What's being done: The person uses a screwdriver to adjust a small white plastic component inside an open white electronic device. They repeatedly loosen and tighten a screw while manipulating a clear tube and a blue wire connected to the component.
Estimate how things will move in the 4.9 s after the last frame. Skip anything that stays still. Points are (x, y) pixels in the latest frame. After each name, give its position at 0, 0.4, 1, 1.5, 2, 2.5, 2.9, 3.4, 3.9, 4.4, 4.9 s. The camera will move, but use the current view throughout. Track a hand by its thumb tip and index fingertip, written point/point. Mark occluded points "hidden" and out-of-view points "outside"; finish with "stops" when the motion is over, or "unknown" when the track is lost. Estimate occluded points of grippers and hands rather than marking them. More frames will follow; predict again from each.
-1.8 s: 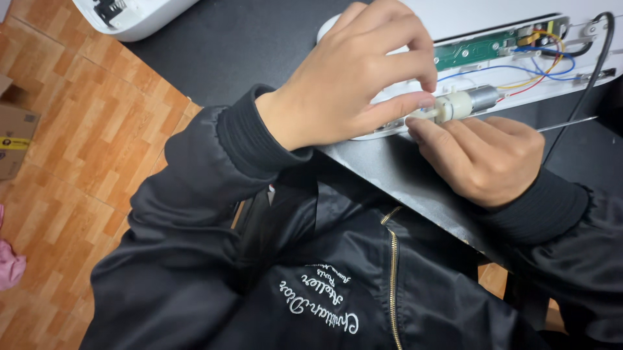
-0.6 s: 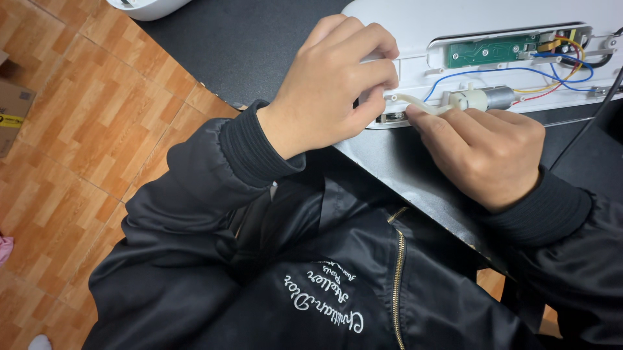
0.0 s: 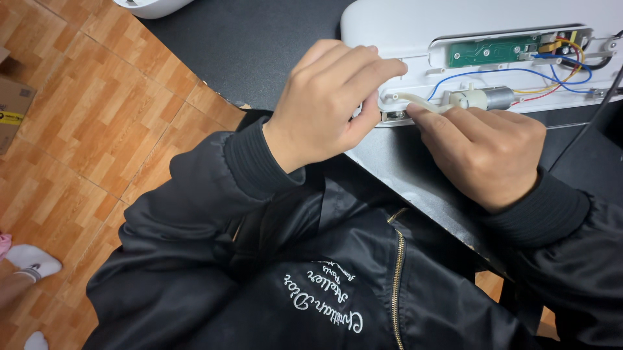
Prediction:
red-handled screwdriver: (550, 126) (558, 127) (556, 125) (552, 124) (552, 126) (556, 125) (554, 161) (497, 136) (495, 135) (481, 141) (476, 136)
small white plastic component: hidden hidden hidden (404, 108) (405, 107) (412, 114) (415, 114) (417, 115) (417, 113) (415, 112) hidden
left hand: (367, 85)/(399, 73) (373, 92)/(390, 91) (379, 90)/(384, 94) (399, 109)/(399, 119) (407, 98)/(384, 128) (412, 109)/(392, 122) (414, 105)/(393, 119) (418, 106)/(388, 124) stops
right hand: (416, 101)/(429, 126) (422, 108)/(423, 119) (421, 115)/(427, 126) (424, 122)/(417, 117) (420, 114)/(425, 123) (424, 130)/(440, 141) (572, 170)/(576, 142) (471, 152)/(555, 143) (470, 150)/(553, 139) (462, 172)/(521, 150) (466, 143)/(495, 145)

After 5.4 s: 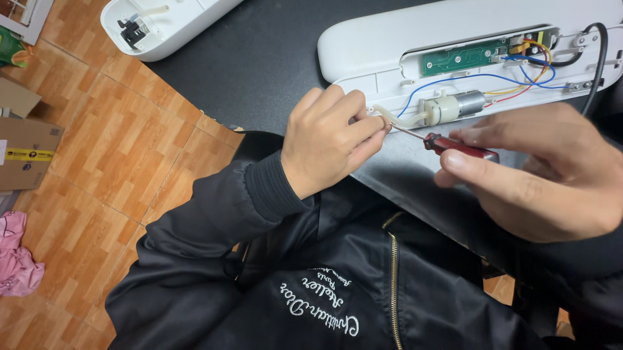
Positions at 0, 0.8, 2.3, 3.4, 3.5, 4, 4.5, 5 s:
left hand: (386, 117)/(365, 131) (385, 118)/(376, 129) (384, 117)/(374, 129) (385, 119)/(375, 125) stops
right hand: (438, 146)/(448, 155) (453, 143)/(462, 140) (427, 162)/(449, 166) (424, 177)/(456, 186) (427, 180)/(458, 187) (427, 164)/(467, 170) (435, 163)/(458, 145) (450, 152)/(461, 154)

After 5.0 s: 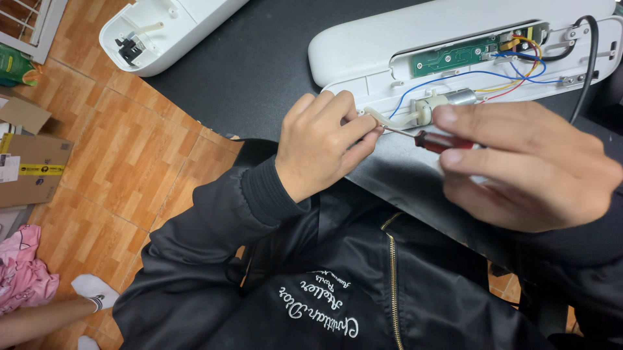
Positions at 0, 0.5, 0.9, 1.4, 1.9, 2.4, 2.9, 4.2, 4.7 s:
left hand: (377, 122)/(369, 127) (376, 120)/(368, 128) (375, 120)/(366, 129) (375, 119)/(366, 128) (376, 118)/(366, 132) (373, 117)/(365, 129) (376, 114)/(361, 131) (363, 121)/(366, 131) (367, 126)/(363, 127)
right hand: (438, 152)/(447, 154) (417, 163)/(438, 154) (429, 156)/(437, 156) (420, 162)/(438, 162) (425, 166)/(436, 171) (435, 158)/(443, 159) (427, 178)/(433, 171) (426, 157)/(435, 157) (425, 165)/(433, 168)

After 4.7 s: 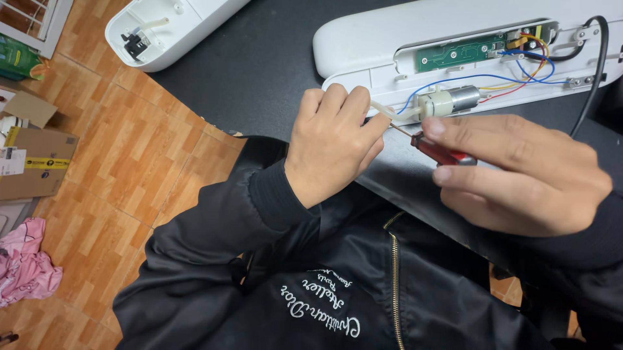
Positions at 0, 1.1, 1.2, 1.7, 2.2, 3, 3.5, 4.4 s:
red-handled screwdriver: (427, 146) (423, 156) (425, 158) (425, 151) (418, 133) (410, 107) (411, 107) (391, 114)
left hand: (372, 125)/(368, 126) (368, 116)/(366, 130) (371, 116)/(368, 128) (373, 118)/(364, 130) (377, 116)/(370, 120) (375, 120)/(372, 126) (378, 115)/(369, 125) (364, 122)/(349, 140)
right hand: (431, 165)/(439, 169) (415, 190)/(436, 186) (421, 185)/(436, 182) (425, 180)/(441, 164) (435, 149)/(435, 153) (420, 104)/(391, 92) (446, 80)/(403, 87) (397, 117)/(375, 107)

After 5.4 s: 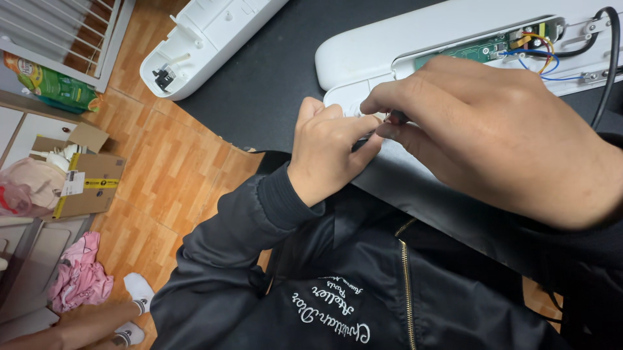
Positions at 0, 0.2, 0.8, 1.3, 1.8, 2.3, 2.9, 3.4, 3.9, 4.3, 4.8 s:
red-handled screwdriver: (395, 118) (390, 126) (400, 123) (394, 119) hidden hidden hidden (383, 127) (393, 129) (386, 129) hidden
left hand: (376, 132)/(377, 132) (378, 128)/(373, 137) (382, 127)/(379, 127) (381, 127)/(380, 130) (388, 136)/(361, 139) (378, 133)/(369, 138) (383, 128)/(363, 117) (381, 133)/(372, 128) (388, 141)/(375, 135) (361, 130)/(363, 120) (347, 123)/(369, 120)
right hand: (395, 120)/(390, 109) (376, 129)/(380, 109) (386, 135)/(377, 106) (415, 103)/(374, 108) (390, 123)/(362, 128) (401, 106)/(370, 127) (388, 113)/(381, 111) (391, 117)/(383, 115) (397, 119)/(390, 122) (400, 113)/(389, 123) (397, 110)/(388, 127)

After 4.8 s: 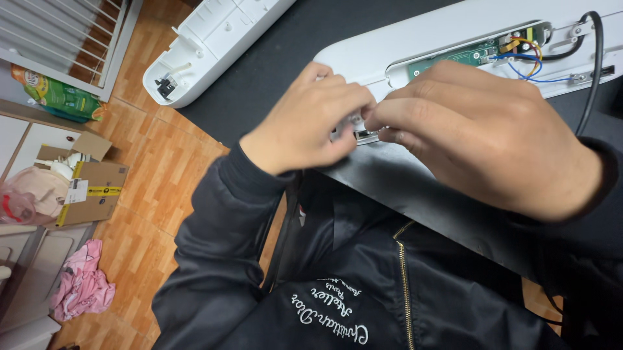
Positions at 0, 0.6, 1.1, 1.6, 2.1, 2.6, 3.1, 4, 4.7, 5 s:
red-handled screwdriver: hidden hidden hidden (388, 138) (405, 157) (407, 144) (389, 147) (393, 165) (415, 157) (412, 148)
left hand: (342, 125)/(364, 122) (383, 113)/(374, 120) (392, 124)/(393, 121) (390, 124)/(391, 119) (388, 126)/(396, 119) stops
right hand: (388, 111)/(380, 127) (400, 109)/(390, 134) (399, 147)/(389, 145) (405, 145)/(388, 147) (404, 169)/(386, 164) (428, 149)/(418, 161) (401, 158)/(396, 158) (407, 190)/(386, 179) (425, 181)/(425, 176) (434, 156)/(425, 157)

